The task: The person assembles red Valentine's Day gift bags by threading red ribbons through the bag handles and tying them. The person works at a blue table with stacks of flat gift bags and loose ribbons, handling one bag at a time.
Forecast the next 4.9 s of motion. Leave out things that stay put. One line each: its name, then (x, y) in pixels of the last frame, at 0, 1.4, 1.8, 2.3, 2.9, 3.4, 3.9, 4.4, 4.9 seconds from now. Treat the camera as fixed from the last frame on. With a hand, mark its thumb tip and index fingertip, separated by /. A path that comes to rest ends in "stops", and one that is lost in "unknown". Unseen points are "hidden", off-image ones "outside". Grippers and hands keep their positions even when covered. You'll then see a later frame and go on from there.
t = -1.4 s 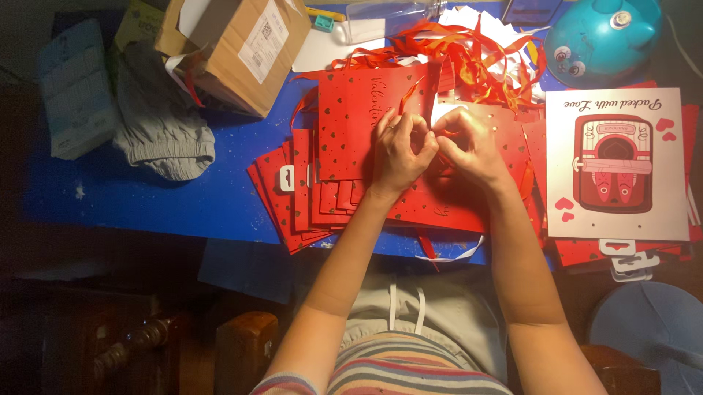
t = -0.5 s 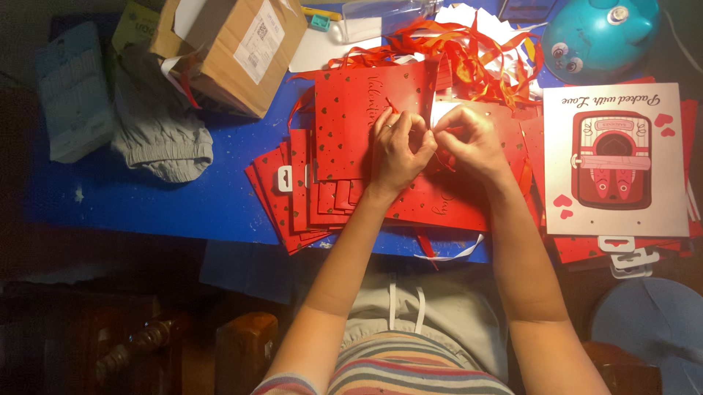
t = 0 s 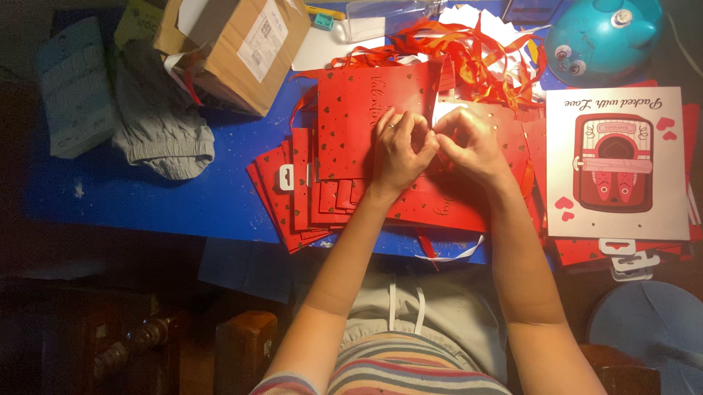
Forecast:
red Valentine's gift bag: (376, 122) (375, 122) (377, 121) (377, 122) (378, 122) (375, 122) (370, 120) (414, 97) (589, 183)
red ribbon: (431, 132) (432, 133) (437, 128) (436, 131) (439, 130) (486, 97) (477, 45) hidden hidden
left hand: (433, 132)/(424, 127) (432, 133)/(423, 131) (436, 133)/(426, 131) (431, 136)/(427, 129) (436, 134)/(431, 127) (432, 132)/(425, 121) (405, 126)/(391, 122) (444, 168)/(441, 156) (445, 164)/(446, 131)
right hand: (439, 140)/(441, 134) (438, 138)/(441, 134) (440, 133)/(446, 122) (444, 130)/(445, 127) (446, 130)/(448, 127) (501, 89)/(501, 81) (495, 46)/(508, 28) (481, 136)/(486, 113) (583, 209)/(596, 197)

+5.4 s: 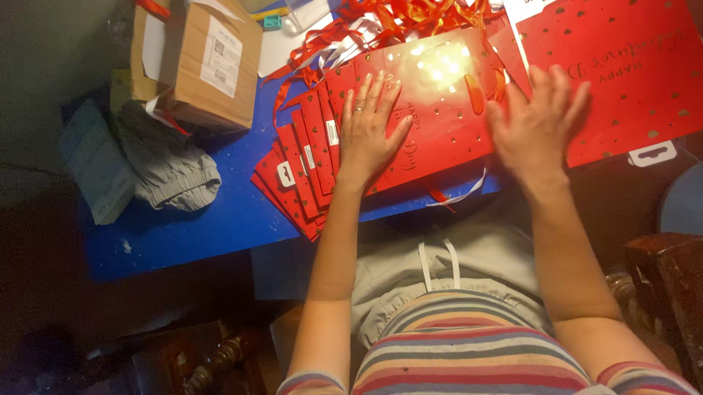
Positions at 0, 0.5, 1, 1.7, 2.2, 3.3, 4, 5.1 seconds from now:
red Valentine's gift bag: (423, 110) (410, 114) (387, 112) (366, 97) (359, 101) (358, 100) (350, 96) (352, 98)
red ribbon: (475, 93) (475, 93) (440, 77) (397, 58) (396, 73) (392, 78) (381, 74) (355, 44)
left hand: (410, 118)/(395, 79) (392, 125)/(373, 104) (425, 87)/(409, 93) (395, 88)/(385, 92) (395, 96)/(391, 81) (402, 82)/(394, 73) (396, 87)/(391, 77) (369, 63)/(366, 52)
right hand: (490, 106)/(512, 91) (436, 129)/(473, 87) (430, 84)/(436, 49) (401, 70)/(395, 45) (411, 93)/(400, 75) (409, 77)/(408, 69) (415, 77)/(412, 73) (416, 76)/(413, 73)

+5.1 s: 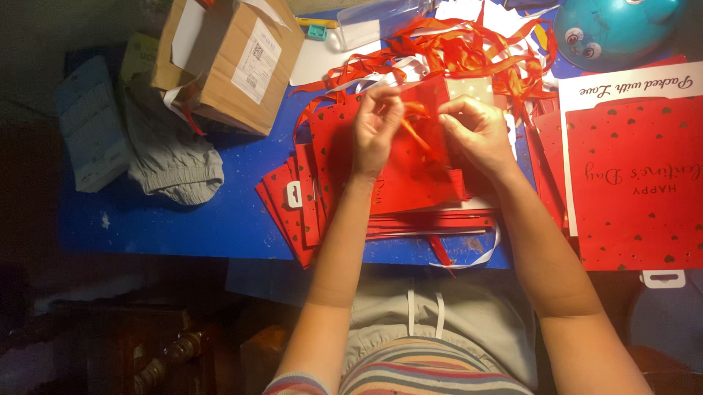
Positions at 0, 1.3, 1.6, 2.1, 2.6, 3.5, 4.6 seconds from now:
red ribbon: (413, 129) (417, 135) (415, 135) (415, 135) (419, 138) (412, 158) (412, 156)
left hand: (402, 100)/(402, 88) (415, 104)/(411, 109) (431, 122)/(421, 112) (415, 103)/(412, 104) (420, 110)/(412, 115) (425, 137)/(424, 131) (425, 134)/(417, 131)
right hand: (442, 119)/(440, 115) (439, 121)/(439, 115) (440, 123)/(439, 117) (439, 120)/(439, 115) (438, 123)/(439, 116) (439, 137)/(437, 126) (437, 140)/(433, 132)

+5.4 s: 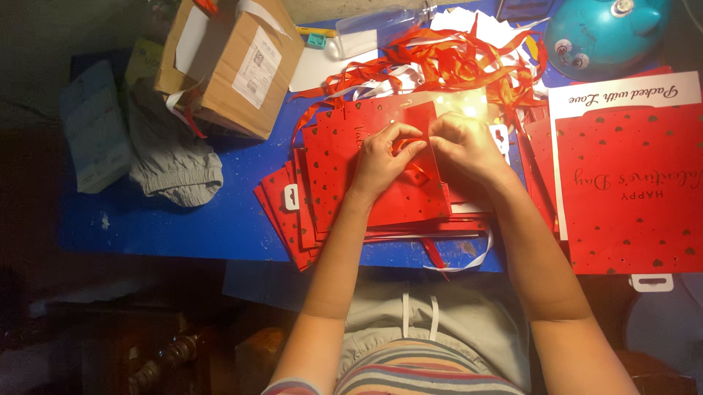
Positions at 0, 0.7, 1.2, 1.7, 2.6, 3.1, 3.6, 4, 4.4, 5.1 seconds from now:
red Valentine's gift bag: (377, 171) (378, 169) (374, 170) (372, 165) (404, 108) (433, 89) (425, 100) (438, 48) (445, 37) (430, 35)
red ribbon: (409, 162) (403, 158) (386, 117) (383, 121) (377, 104) (395, 97) (404, 97) (412, 97) (419, 67) (499, 55)
left hand: (424, 144)/(416, 136) (402, 119)/(396, 118) (434, 174)/(432, 153) (425, 161)/(419, 157) (447, 135)/(435, 135) (475, 102)/(468, 98) (456, 147)/(448, 128) (518, 22)/(501, 46) outside/(512, 12) (491, 53)/(477, 41)
right hand: (432, 141)/(432, 135) (435, 137)/(436, 130) (445, 120)/(437, 121) (439, 167)/(442, 141) (476, 106)/(486, 100) (492, 95)/(504, 88) (466, 139)/(474, 144) (501, 58)/(526, 46) unknown

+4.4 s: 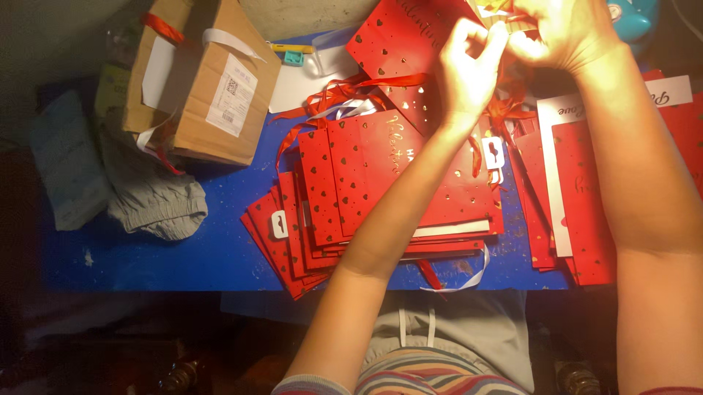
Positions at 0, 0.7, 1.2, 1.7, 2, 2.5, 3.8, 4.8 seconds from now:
red Valentine's gift bag: (428, 49) (414, 46) (430, 60) (421, 83) (415, 94) (396, 101) (367, 142) (352, 160)
red ribbon: (404, 81) (486, 64) (490, 77) (478, 115) (489, 116) hidden (356, 175) (335, 212)
left hand: outside/(497, 21) (478, 63)/(462, 50) (463, 97)/(443, 86) (448, 132)/(432, 112) (458, 135)/(441, 127) (404, 138)/(403, 125) (438, 109)/(435, 113) (421, 151)/(407, 156)

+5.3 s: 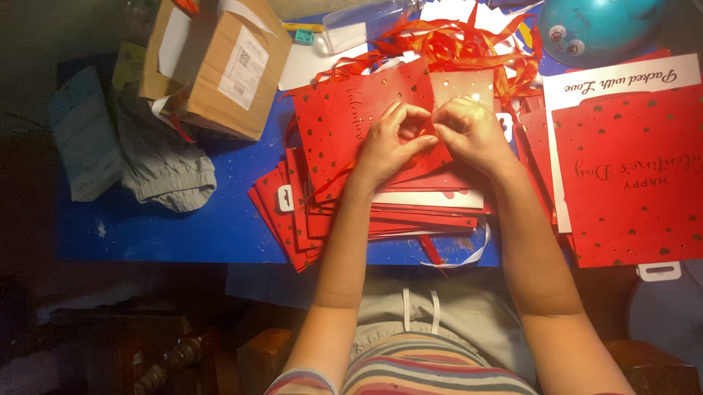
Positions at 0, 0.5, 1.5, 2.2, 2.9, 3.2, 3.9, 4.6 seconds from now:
red Valentine's gift bag: (371, 128) (365, 129) (368, 130) (367, 131) (372, 147) stops
red ribbon: (343, 176) (337, 180) (342, 180) (340, 183) (342, 201) (338, 192) (346, 195) (353, 193)
left hand: (436, 139)/(427, 119) (417, 138)/(416, 124) (424, 132)/(423, 120) (428, 135)/(420, 133) (434, 164)/(428, 150) (435, 160)/(428, 150) (435, 164)/(423, 163) (435, 164)/(425, 162)
right hand: (437, 127)/(437, 122) (435, 127)/(429, 125) (441, 121)/(447, 118) (440, 125)/(444, 120) (448, 168)/(446, 150) (449, 173)/(445, 158) (447, 164)/(447, 157) (448, 166)/(447, 157)

